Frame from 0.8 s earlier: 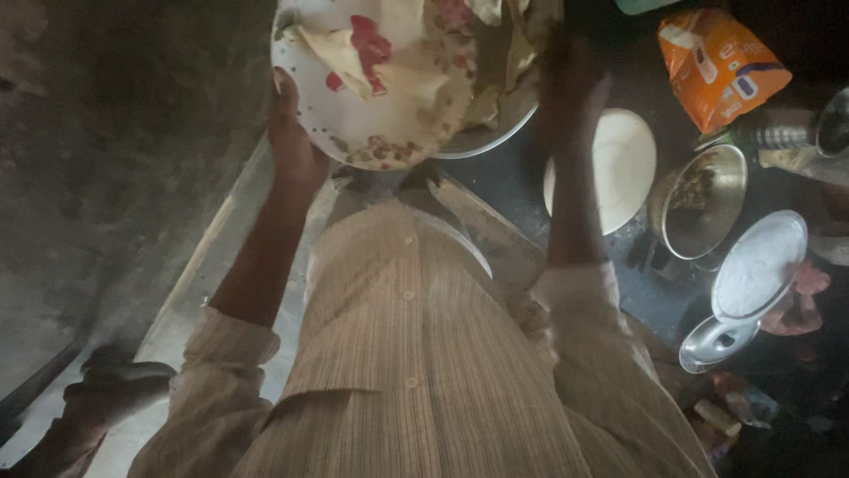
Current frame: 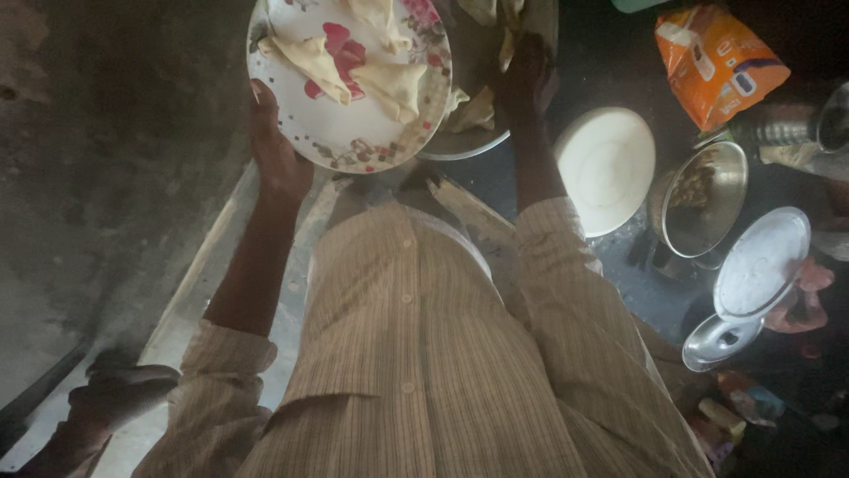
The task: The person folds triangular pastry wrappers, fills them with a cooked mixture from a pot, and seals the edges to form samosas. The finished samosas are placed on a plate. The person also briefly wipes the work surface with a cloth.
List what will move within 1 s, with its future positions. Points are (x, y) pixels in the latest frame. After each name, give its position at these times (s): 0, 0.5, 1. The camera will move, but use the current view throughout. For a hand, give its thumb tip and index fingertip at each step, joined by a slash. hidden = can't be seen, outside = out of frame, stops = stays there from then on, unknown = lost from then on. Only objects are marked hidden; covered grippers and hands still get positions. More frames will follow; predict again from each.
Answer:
floral plate with samosas: (349, 77) (350, 76) (372, 76)
left hand: (311, 15)/outside outside (270, 26)/(301, 21)
right hand: (464, 23)/outside (498, 33)/(520, 7) (433, 112)/(438, 73)

